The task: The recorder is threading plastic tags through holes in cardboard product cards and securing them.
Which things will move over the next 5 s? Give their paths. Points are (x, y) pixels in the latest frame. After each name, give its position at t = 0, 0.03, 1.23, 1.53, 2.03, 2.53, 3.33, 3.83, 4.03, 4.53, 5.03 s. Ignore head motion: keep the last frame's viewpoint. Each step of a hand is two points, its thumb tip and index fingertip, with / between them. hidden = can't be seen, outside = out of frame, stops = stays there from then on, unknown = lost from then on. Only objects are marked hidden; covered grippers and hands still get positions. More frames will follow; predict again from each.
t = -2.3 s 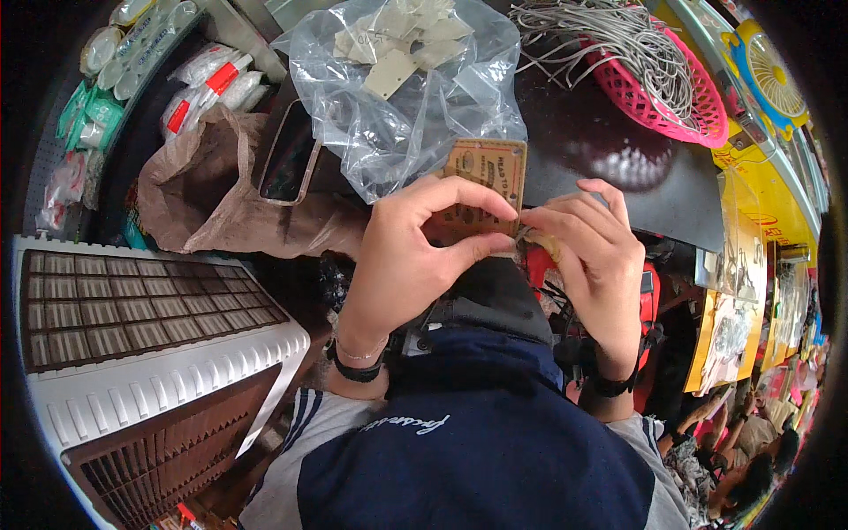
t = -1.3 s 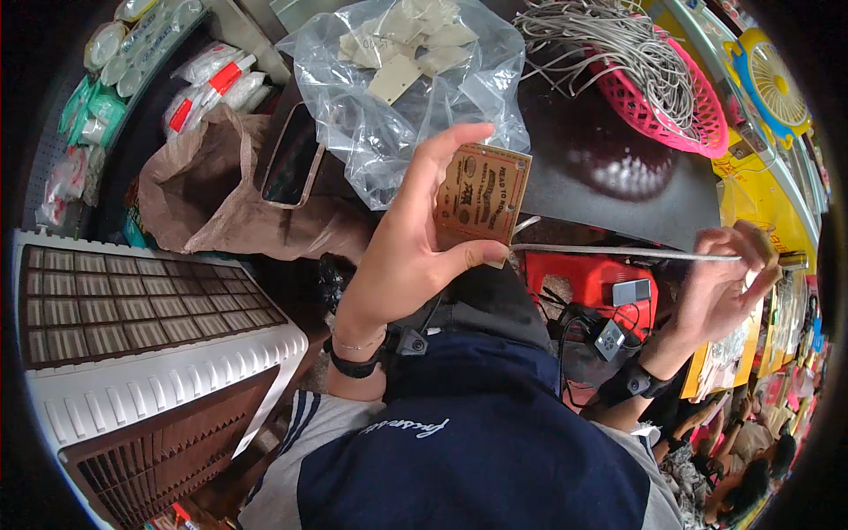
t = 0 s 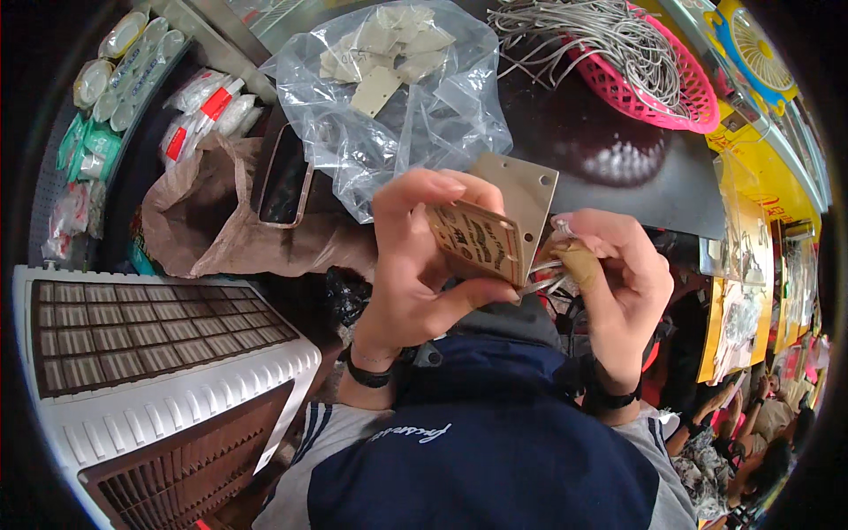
brown printed cardboard tag: (477, 242) (477, 242) (496, 261) (494, 255) (505, 248) (507, 245) (465, 233) (393, 171) (420, 175) (482, 199) (501, 208)
plain beige punched card: (519, 199) (521, 199) (545, 214) (540, 211) (530, 194) (541, 212) (516, 211) (433, 163) (458, 167) (494, 153) (495, 158)
gray cord: (545, 276) (546, 276) (553, 298) (549, 293) (539, 278) (636, 221) (542, 223) (548, 226) (566, 223) (554, 227) (541, 214)
left hand: (514, 306)/(444, 183) (515, 306)/(444, 183) (526, 314)/(473, 194) (525, 312)/(476, 196) (520, 291)/(494, 197) (505, 295)/(514, 204) (492, 323)/(443, 149) (440, 227)/(378, 128) (462, 219)/(407, 134) (508, 244)/(461, 156) (527, 249)/(478, 163)
right hand: (567, 249)/(565, 216) (566, 251)/(564, 218) (542, 265)/(539, 246) (559, 253)/(564, 218) (556, 270)/(543, 244) (747, 195)/(729, 160) (580, 285)/(594, 238) (735, 325)/(699, 320) (757, 378)/(758, 307) (615, 234)/(619, 208) (554, 242)/(565, 219)

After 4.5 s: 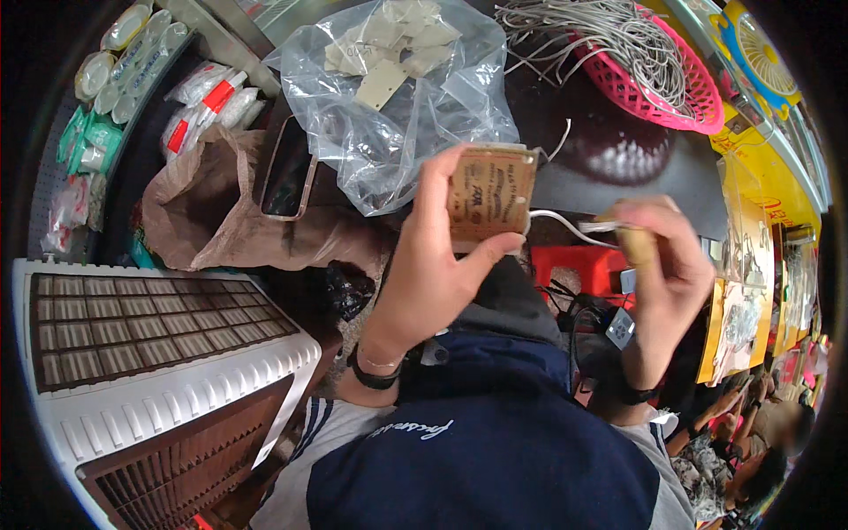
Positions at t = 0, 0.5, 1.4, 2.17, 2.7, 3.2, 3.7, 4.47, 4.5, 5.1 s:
brown printed cardboard tag: (490, 193) (509, 202) (525, 204) (548, 238) (505, 228) (435, 179) (384, 150) (388, 233) (394, 231) (485, 270)
plain beige punched card: (504, 147) (504, 152) (506, 158) (540, 169) (507, 189) (485, 175) (445, 178) (474, 206) (480, 205) (534, 212)
gray cord: (563, 223) (551, 209) (554, 212) (574, 249) (616, 208) (581, 192) (420, 307) (441, 243) (449, 242) (544, 266)
left hand: (516, 239)/(470, 149) (535, 245)/(487, 157) (541, 245)/(498, 163) (535, 247)/(543, 216) (499, 264)/(513, 204) (475, 238)/(448, 148) (373, 201)/(400, 138) (419, 326)/(378, 186) (437, 332)/(387, 193) (524, 331)/(485, 249)
right hand: (623, 231)/(629, 205) (563, 238)/(575, 215) (570, 228)/(576, 209) (583, 236)/(570, 211) (725, 201)/(717, 184) (744, 236)/(734, 211) outside (557, 240)/(556, 192) (562, 226)/(561, 187) (565, 226)/(570, 203)

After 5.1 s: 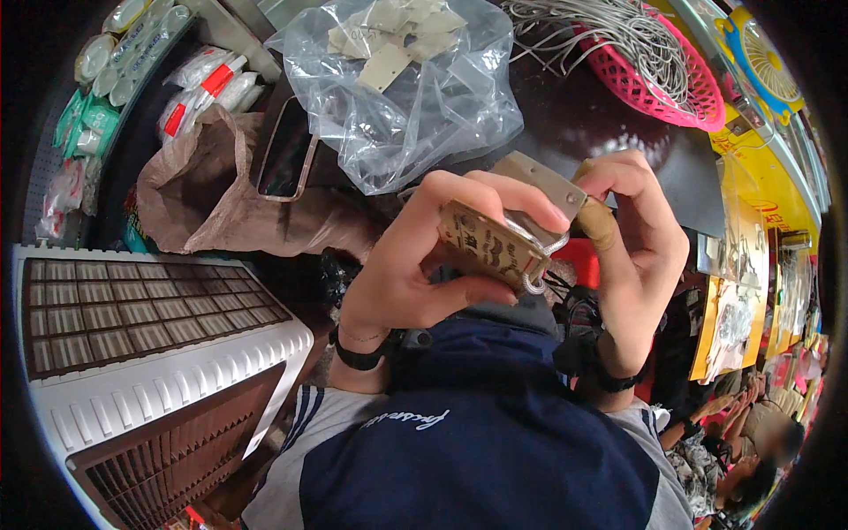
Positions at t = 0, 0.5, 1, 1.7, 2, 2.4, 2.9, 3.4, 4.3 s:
brown printed cardboard tag: (493, 246) (502, 238) (507, 240) (507, 240) (511, 241) (514, 246) (523, 245) (548, 262) (535, 249)
gray cord: (550, 246) (554, 236) (590, 252) (556, 236) (556, 237) (545, 280) (430, 202) (459, 213) (614, 197)
left hand: (530, 311)/(494, 223) (529, 295)/(508, 216) (524, 292)/(513, 217) (520, 292)/(515, 217) (519, 289)/(520, 221) (520, 293)/(522, 228) (523, 279)/(529, 227) (526, 274)/(541, 245) (518, 271)/(532, 234)
right hand: (571, 207)/(578, 184) (570, 204)/(570, 180) (590, 206)/(593, 180) (572, 211)/(578, 186) (578, 210)/(583, 188) (576, 218)/(568, 197) (580, 215)/(567, 190) (574, 203)/(568, 185) (723, 192)/(714, 158)

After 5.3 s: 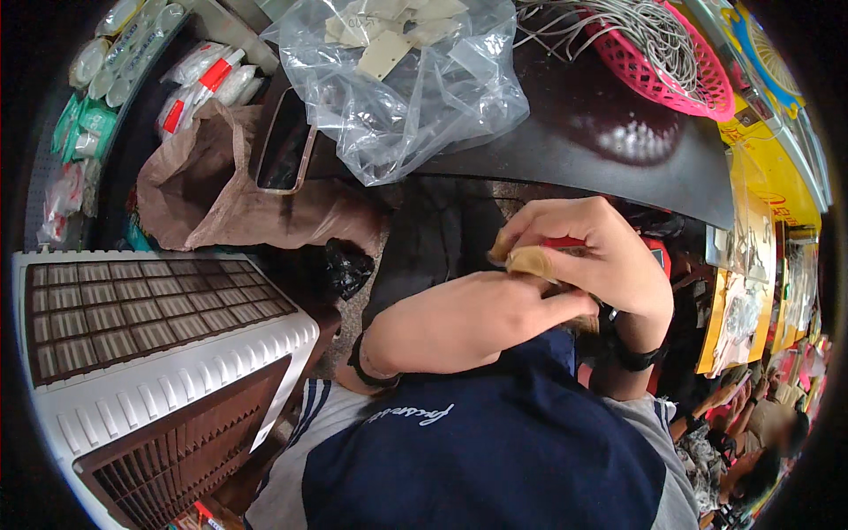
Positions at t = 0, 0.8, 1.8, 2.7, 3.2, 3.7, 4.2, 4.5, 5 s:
brown printed cardboard tag: (583, 323) (525, 247) (559, 213) (581, 209) (557, 236) (559, 241) (586, 193) (613, 192) (609, 184)
plain beige punched card: hidden hidden (547, 154) (548, 180) (560, 209) (584, 209) (609, 159) hidden hidden
gray cord: hidden (619, 210) (623, 206) (581, 130) (619, 206) (665, 202) (662, 180) (635, 199) (595, 225)
left hand: (517, 321)/(582, 309) (504, 278)/(547, 229) (565, 254)/(567, 166) (551, 228)/(591, 183) (538, 264)/(568, 191) (539, 280)/(575, 220) (583, 236)/(594, 171) (576, 224)/(601, 149) (599, 195)/(608, 142)
right hand: (528, 262)/(516, 254) (719, 164)/(706, 148) (603, 218)/(623, 195) (604, 203)/(602, 169) (672, 175)/(662, 165) (778, 187)/(770, 158) (638, 205)/(660, 180) (663, 210)/(671, 204) (651, 193)/(658, 191)

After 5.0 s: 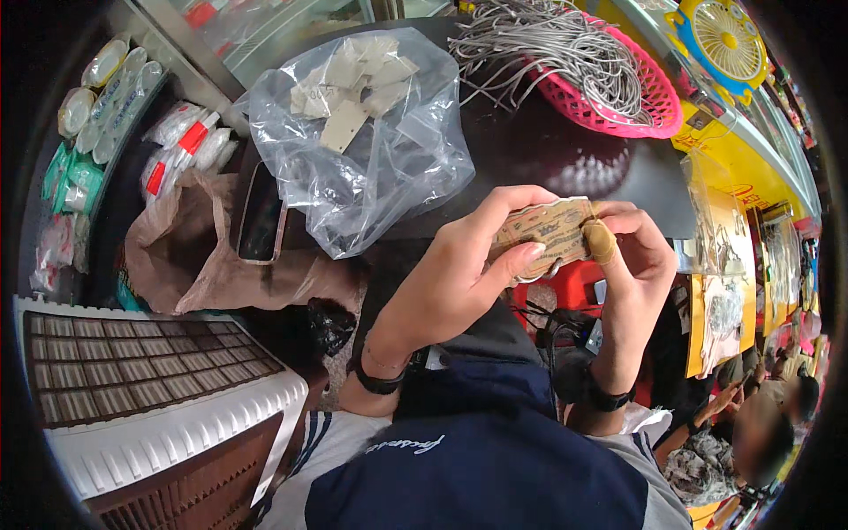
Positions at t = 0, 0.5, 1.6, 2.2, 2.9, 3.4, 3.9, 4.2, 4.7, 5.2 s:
brown printed cardboard tag: (546, 236) (534, 244) (506, 203) (509, 201) (526, 211) (514, 207) (504, 204) (508, 204) (518, 213) (520, 229)
gray cord: (535, 276) (532, 285) (548, 197) (549, 199) (569, 209) (558, 202) (548, 198) (554, 201) (564, 199) (570, 218)
left hand: (536, 248)/(542, 197) (530, 261)/(539, 216) (512, 276)/(511, 196) (512, 271)/(516, 196) (527, 266)/(537, 212) (519, 264)/(522, 205) (510, 261)/(513, 198) (510, 256)/(517, 209) (519, 261)/(529, 221) (516, 287)/(523, 238)
right hand: (588, 236)/(595, 232) (577, 241)/(586, 234) (537, 268)/(538, 249) (541, 250)/(538, 232) (586, 216)/(577, 200) (569, 216)/(562, 203) (537, 231)/(531, 223) (562, 223)/(576, 210) (568, 228)/(579, 214) (590, 221)/(598, 202)

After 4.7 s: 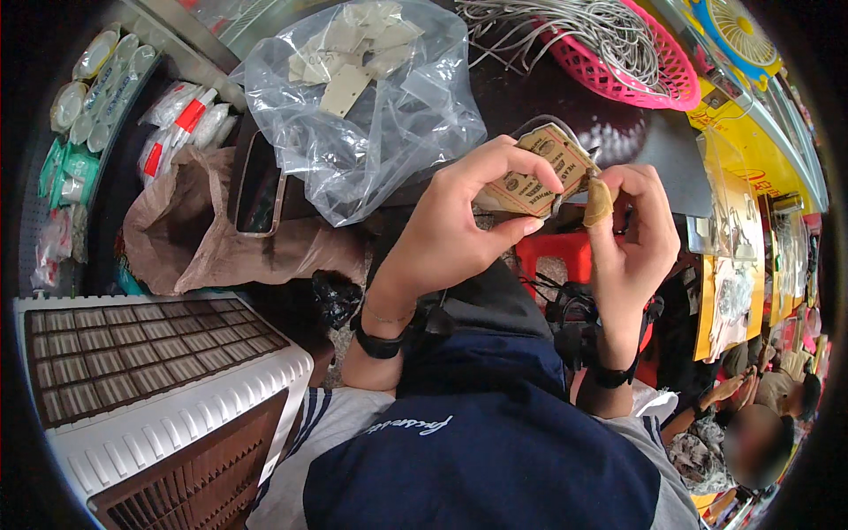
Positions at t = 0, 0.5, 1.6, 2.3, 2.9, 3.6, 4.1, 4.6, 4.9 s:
brown printed cardboard tag: (535, 175) (538, 192) (536, 182) (548, 201) (543, 240) (538, 254) (525, 296) (513, 295) (529, 252)
gray cord: (586, 162) (592, 183) (586, 164) (610, 150) (616, 195) (630, 216) (631, 222) (629, 212) (585, 185)
left hand: (536, 228)/(548, 185) (533, 256)/(541, 202) (527, 236)/(530, 206) (544, 248)/(556, 202) (550, 268)/(570, 222) (555, 276)/(582, 249) (556, 283)/(579, 266) (548, 261)/(573, 248) (537, 233)/(553, 221)
right hand: (590, 194)/(602, 180) (613, 187)/(623, 168) (624, 188)/(613, 191) (598, 182)/(584, 173) (653, 161)/(629, 156) (708, 168)/(689, 139) (710, 173)/(702, 143) (710, 183)/(699, 151) (638, 206)/(633, 189)

